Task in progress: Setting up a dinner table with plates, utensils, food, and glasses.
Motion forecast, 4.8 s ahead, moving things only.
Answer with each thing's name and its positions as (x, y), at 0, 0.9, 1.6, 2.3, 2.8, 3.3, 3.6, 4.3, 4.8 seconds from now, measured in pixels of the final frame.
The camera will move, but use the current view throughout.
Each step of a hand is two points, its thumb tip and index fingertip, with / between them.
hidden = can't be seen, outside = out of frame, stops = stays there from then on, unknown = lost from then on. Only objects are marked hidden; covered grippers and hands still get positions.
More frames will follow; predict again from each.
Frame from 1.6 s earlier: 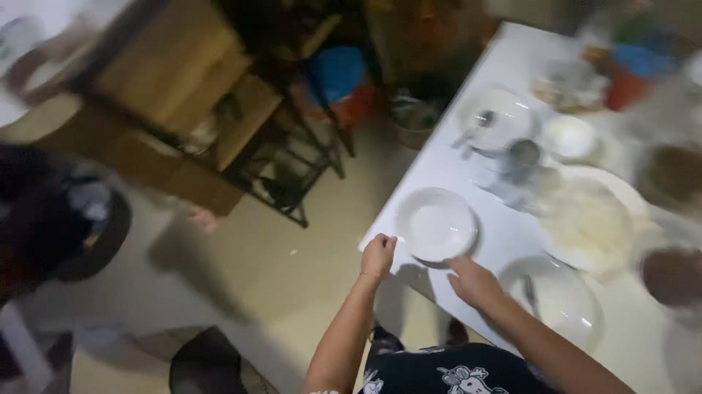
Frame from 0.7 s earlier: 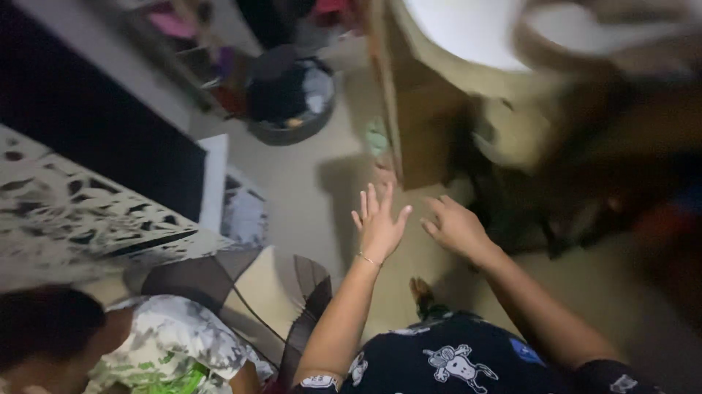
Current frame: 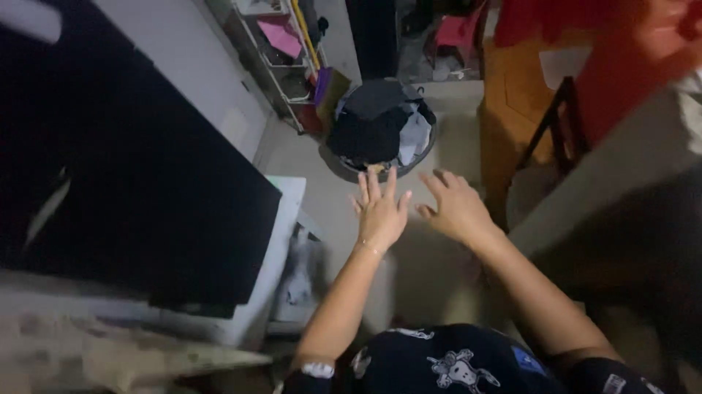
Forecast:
left hand: (409, 197)/(393, 173) outside outside outside outside outside outside outside outside
right hand: (421, 212)/(422, 176) outside outside outside outside outside outside outside outside

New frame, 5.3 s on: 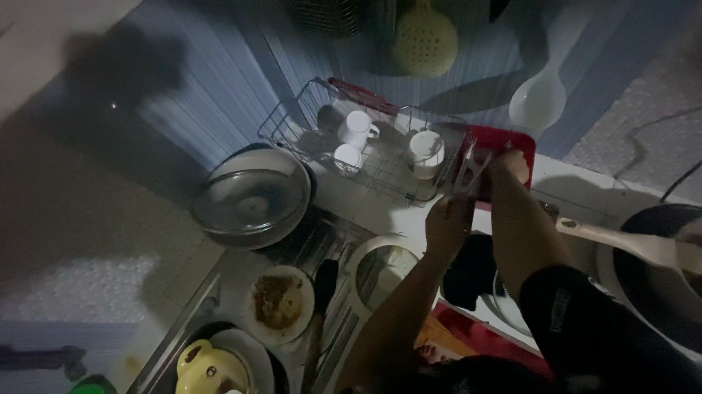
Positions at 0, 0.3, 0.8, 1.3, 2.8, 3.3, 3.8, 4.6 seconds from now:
metal spoon and fork pair: (467, 175) (469, 175) (475, 168) (483, 170) outside hidden hidden hidden
left hand: (462, 199)/(464, 195) (453, 200)/(459, 199) (472, 202)/(471, 205) (478, 200)/(476, 197) outside unknown
right hand: (498, 154)/(513, 158) (498, 152)/(514, 140) (499, 162)/(506, 145) (478, 178)/(485, 179) outside unknown

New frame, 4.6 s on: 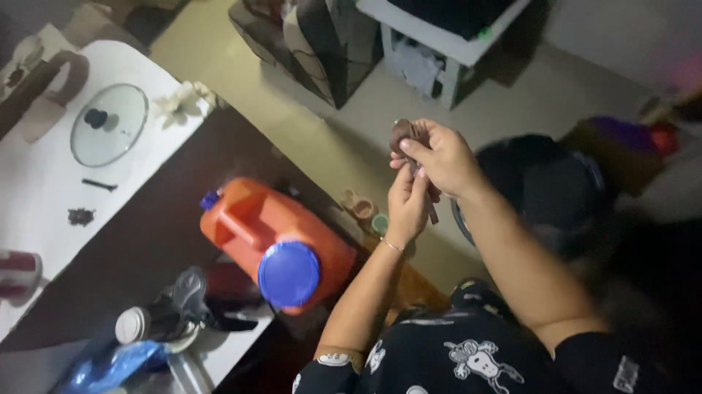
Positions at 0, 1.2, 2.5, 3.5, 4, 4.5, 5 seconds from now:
metal spoon and fork pair: (411, 153) (294, 27) outside (22, 55) (1, 70) (32, 88) (95, 113)
left hand: (419, 171)/(427, 178) (294, 27)/(301, 24) outside (2, 32)/(9, 32) outside (8, 66)/(12, 65) (73, 98)/(79, 101)
right hand: (403, 142)/(400, 139) (273, 3)/outside outside unknown

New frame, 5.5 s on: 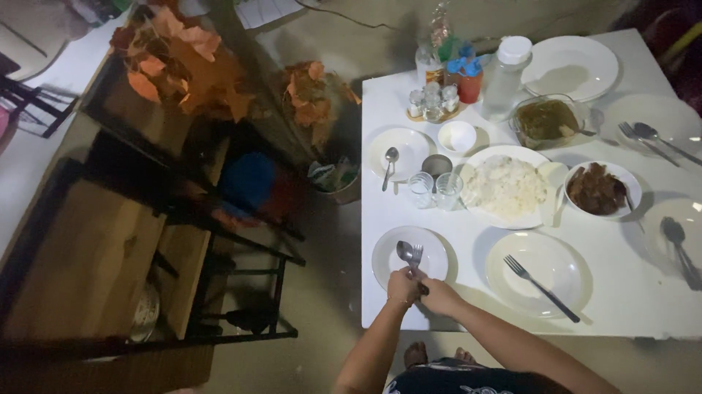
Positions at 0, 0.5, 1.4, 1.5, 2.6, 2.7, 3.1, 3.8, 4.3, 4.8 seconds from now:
metal spoon and fork pair: (412, 266) (415, 280) hidden hidden (408, 271) stops
left hand: (419, 274)/(414, 266) (416, 252)/(420, 236) (474, 267)/(442, 213) (473, 271)/(443, 218) (381, 259)/(363, 248) (377, 263)/(363, 250) (374, 270)/(370, 264) (384, 267)/(378, 278) (383, 273)/(378, 277) (383, 272)/(378, 277)
right hand: (422, 295)/(422, 294) (408, 290)/(409, 285) (434, 288)/(431, 239) (440, 292)/(434, 238) (541, 276)/(577, 259) (549, 278)/(580, 264) (565, 289)/(577, 272) (558, 264)/(572, 251) (541, 215)/(553, 205) (542, 216)/(550, 204)

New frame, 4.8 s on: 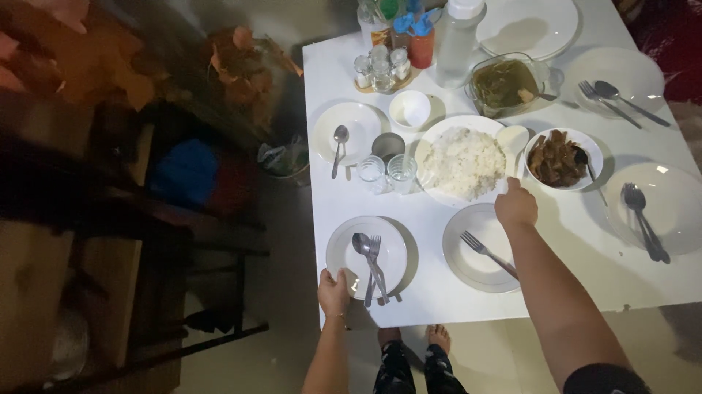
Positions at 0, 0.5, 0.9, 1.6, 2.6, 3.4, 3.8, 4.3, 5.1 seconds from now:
left hand: (341, 270)/(336, 275) (340, 270)/(336, 276) (338, 271)/(337, 272) (334, 271)/(334, 271) (317, 251)/(315, 253) (325, 157)/(328, 159) (320, 152)/(319, 151) (369, 201)/(373, 175) (366, 207)/(367, 179)
right hand: (503, 194)/(511, 180) (501, 194)/(510, 180) (451, 179)/(468, 152) (344, 175)/(360, 151) (362, 204)/(362, 170) (358, 190)/(360, 158) (356, 193)/(362, 148) (386, 196)/(405, 159) (560, 262)/(598, 250)

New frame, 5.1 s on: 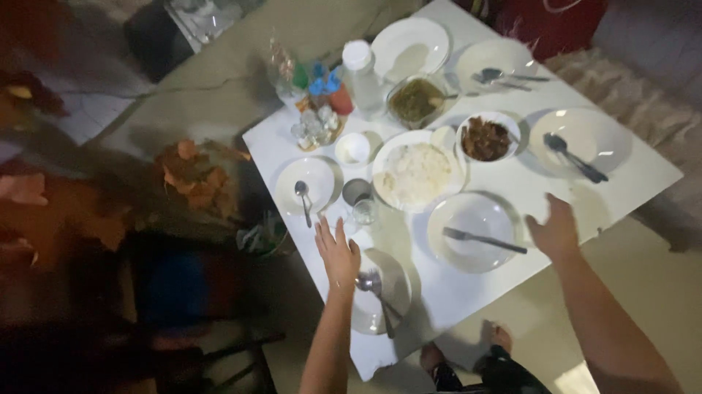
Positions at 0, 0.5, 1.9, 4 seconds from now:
long metal fork: (485, 240) (485, 250) (494, 231) (559, 224)
left hand: (352, 243)/(342, 219) (511, 251)/(474, 222) (513, 206)/(499, 204) unknown
right hand: (525, 216)/(548, 193) (605, 168)/(624, 159) (551, 58)/(555, 58) outside

